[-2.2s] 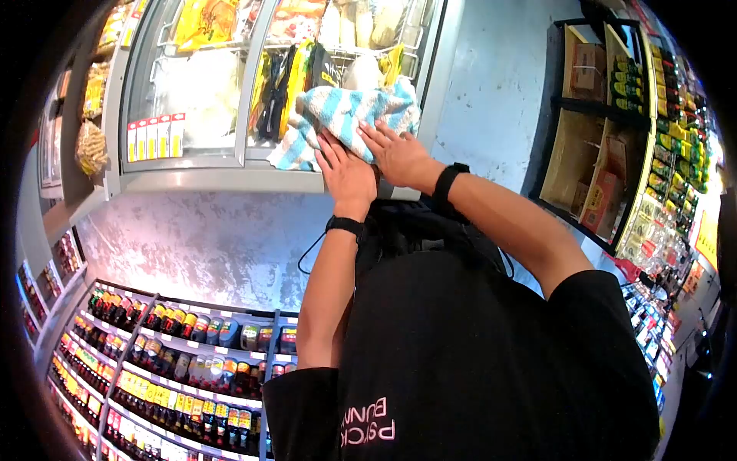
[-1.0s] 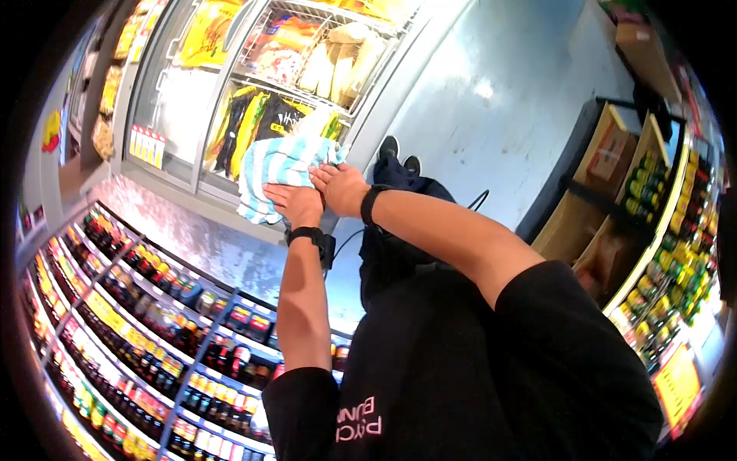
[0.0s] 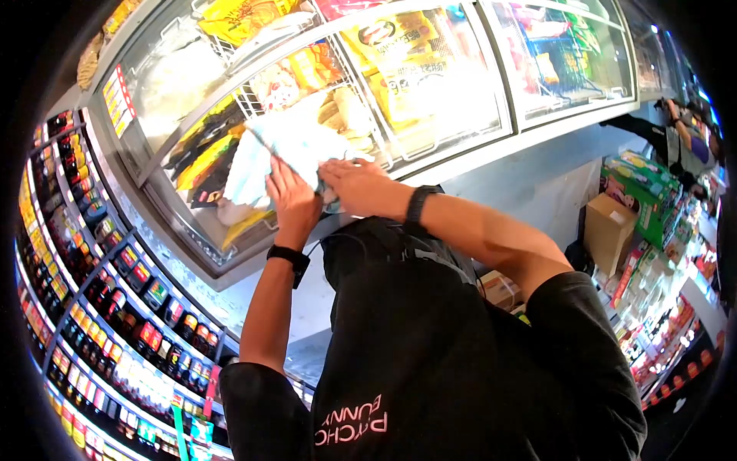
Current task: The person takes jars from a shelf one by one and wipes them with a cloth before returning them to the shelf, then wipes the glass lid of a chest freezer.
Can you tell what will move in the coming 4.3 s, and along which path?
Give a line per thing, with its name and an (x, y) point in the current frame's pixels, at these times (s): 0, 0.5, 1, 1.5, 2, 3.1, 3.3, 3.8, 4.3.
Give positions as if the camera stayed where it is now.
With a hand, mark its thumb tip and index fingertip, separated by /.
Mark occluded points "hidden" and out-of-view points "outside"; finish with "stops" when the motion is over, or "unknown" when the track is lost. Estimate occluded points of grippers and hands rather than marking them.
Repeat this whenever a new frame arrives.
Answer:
blue and white striped cloth: (288, 156) (460, 97) (414, 94) (405, 59) (407, 125) (450, 56) (471, 78) (500, 100) (498, 74)
left hand: (312, 184)/(291, 156) (460, 125)/(460, 97) (423, 134)/(415, 105) (415, 87)/(406, 53) (406, 166)/(409, 135) (473, 97)/(456, 72) (490, 118)/(478, 95) (507, 131)/(507, 110) (534, 106)/(517, 83)
right hand: (351, 192)/(331, 164) (492, 134)/(484, 105) (460, 133)/(447, 102) (436, 92)/(431, 64) (465, 164)/(454, 130) (484, 73)/(469, 49) (503, 94)/(494, 75) (535, 126)/(530, 105) (524, 70)/(517, 54)

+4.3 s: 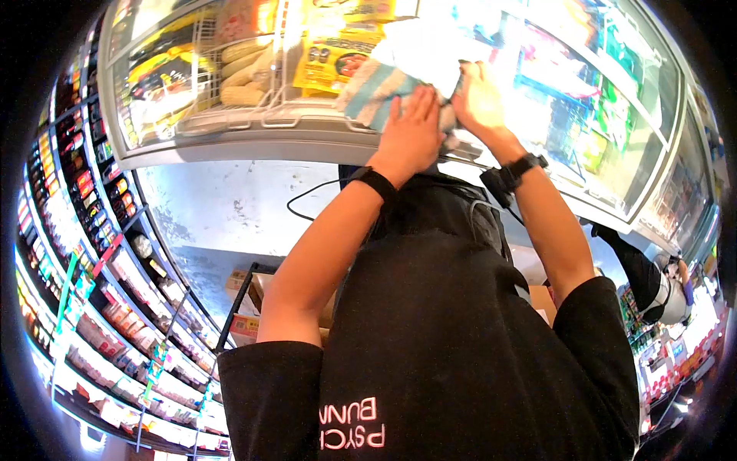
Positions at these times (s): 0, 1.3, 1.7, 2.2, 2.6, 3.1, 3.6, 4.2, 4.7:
blue and white striped cloth: (412, 74) (527, 142) (544, 129) (545, 118) (542, 111) (485, 94) (481, 111) (483, 116) (510, 128)
left hand: (442, 131)/(435, 94) (495, 177)/(512, 154) (518, 164)/(537, 132) (528, 159)/(545, 129) (519, 139)/(523, 119) (465, 124)/(462, 98) (467, 135)/(473, 105) (477, 139)/(479, 110) (503, 157)/(502, 124)
right hand: (461, 85)/(460, 63) (543, 160)/(561, 140) (560, 136)/(582, 126) (560, 130)/(583, 120) (559, 128)/(576, 116) (492, 116)/(518, 91) (487, 145)/(501, 115) (504, 159)/(509, 127) (524, 159)/(530, 127)

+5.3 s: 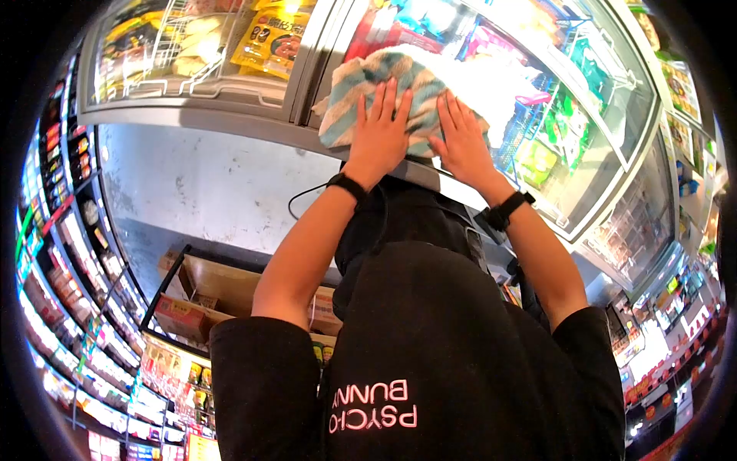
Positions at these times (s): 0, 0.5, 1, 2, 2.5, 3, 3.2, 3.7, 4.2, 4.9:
blue and white striped cloth: (409, 97) (412, 67) (439, 88) (533, 151) (501, 99) (458, 98) (470, 72) (473, 61) (461, 51) (447, 48)
left hand: (409, 126)/(410, 86) (409, 88)/(415, 54) (437, 114)/(456, 90) (519, 166)/(542, 150) (480, 113)/(485, 84) (418, 122)/(437, 87) (435, 88)/(453, 55) (445, 72)/(460, 41) (421, 73)/(424, 55) (422, 61)/(431, 33)
right hand: (431, 134)/(442, 96) (426, 104)/(442, 73) (455, 136)/(468, 105) (518, 170)/(540, 156) (511, 131)/(520, 109) (484, 143)/(492, 113) (497, 104)/(502, 81) (482, 95)/(488, 71) (467, 77)/(472, 53) (458, 100)/(469, 72)

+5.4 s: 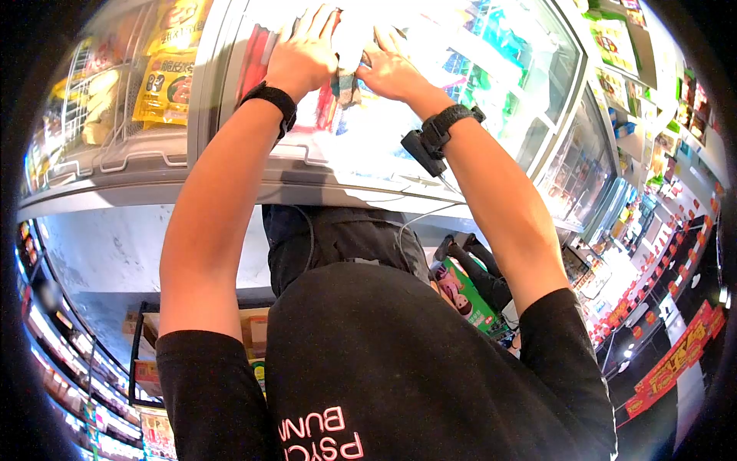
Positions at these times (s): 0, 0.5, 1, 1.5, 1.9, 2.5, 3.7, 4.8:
blue and white striped cloth: (355, 35) (357, 85) (393, 143) (430, 127) (462, 162) (457, 174) (495, 182) (495, 189)
left hand: (332, 48)/(332, 14) (325, 122)/(331, 83) (362, 168)/(381, 145) (401, 156)/(414, 129) (432, 186)/(441, 161) (433, 197)/(444, 172) (483, 195)/(488, 174) (479, 207)/(492, 186)
right hand: (353, 62)/(357, 33) (357, 135)/(357, 100) (392, 191)/(401, 165) (438, 162)/(438, 138) (468, 195)/(470, 173) (459, 204)/(467, 182) (498, 197)/(505, 178) (482, 216)/(493, 200)

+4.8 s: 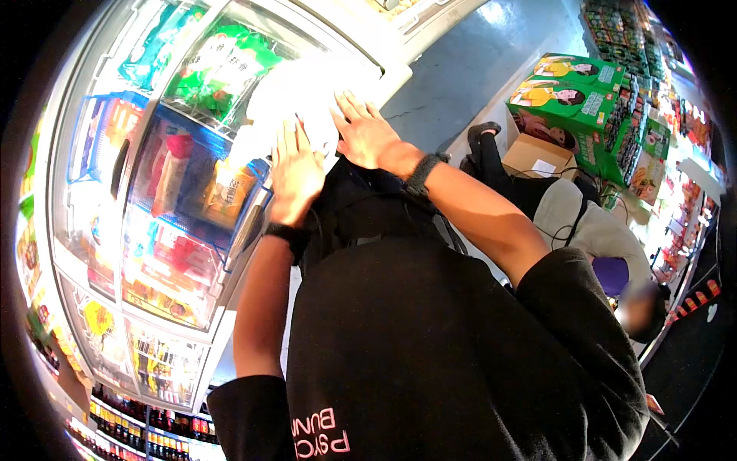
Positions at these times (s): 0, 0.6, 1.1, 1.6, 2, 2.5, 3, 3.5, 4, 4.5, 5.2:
blue and white striped cloth: (305, 106) (289, 77) (288, 86) (303, 85) (264, 83) (207, 160) (227, 185) (190, 222) (196, 260) (203, 303) (199, 314)
left hand: (319, 145)/(293, 116) (308, 120)/(281, 93) (318, 119)/(283, 101) (333, 136)/(300, 116) (297, 116)/(265, 104) (230, 187)/(198, 196) (265, 204)/(229, 208) (217, 238)/(195, 251) (223, 269)/(205, 282) (231, 308)/(213, 313) (224, 321)/(208, 325)
right hand: (339, 140)/(331, 106) (329, 110)/(317, 78) (329, 90)/(300, 68) (348, 105)/(324, 77) (308, 100)/(283, 72) (251, 143)/(223, 133) (279, 168)/(247, 156) (224, 213)/(205, 203) (217, 244)/(192, 240) (226, 292)/(200, 289) (220, 307)/(199, 306)

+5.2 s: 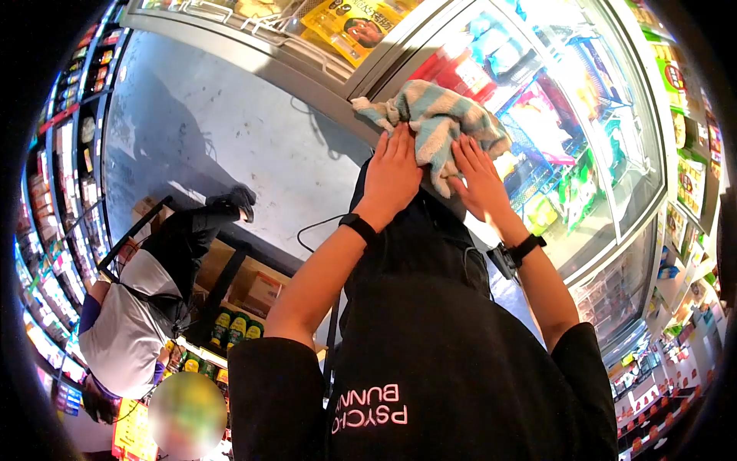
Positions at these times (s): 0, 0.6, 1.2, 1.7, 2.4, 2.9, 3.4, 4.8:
blue and white striped cloth: (435, 124) (439, 109) (440, 98) (414, 106) (311, 94) (317, 84) (300, 71) (294, 60)
left hand: (417, 163)/(408, 127) (426, 154)/(416, 125) (424, 134)/(415, 103) (400, 140)/(397, 132) (287, 120)/(281, 104) (303, 115)/(293, 77) (290, 94)/(284, 60) (284, 71)/(279, 53)
right hand: (450, 173)/(453, 137) (451, 154)/(453, 117) (443, 148)/(452, 113) (418, 148)/(427, 118) (323, 136)/(322, 102) (326, 128)/(331, 86) (309, 116)/(310, 77) (308, 110)/(303, 66)

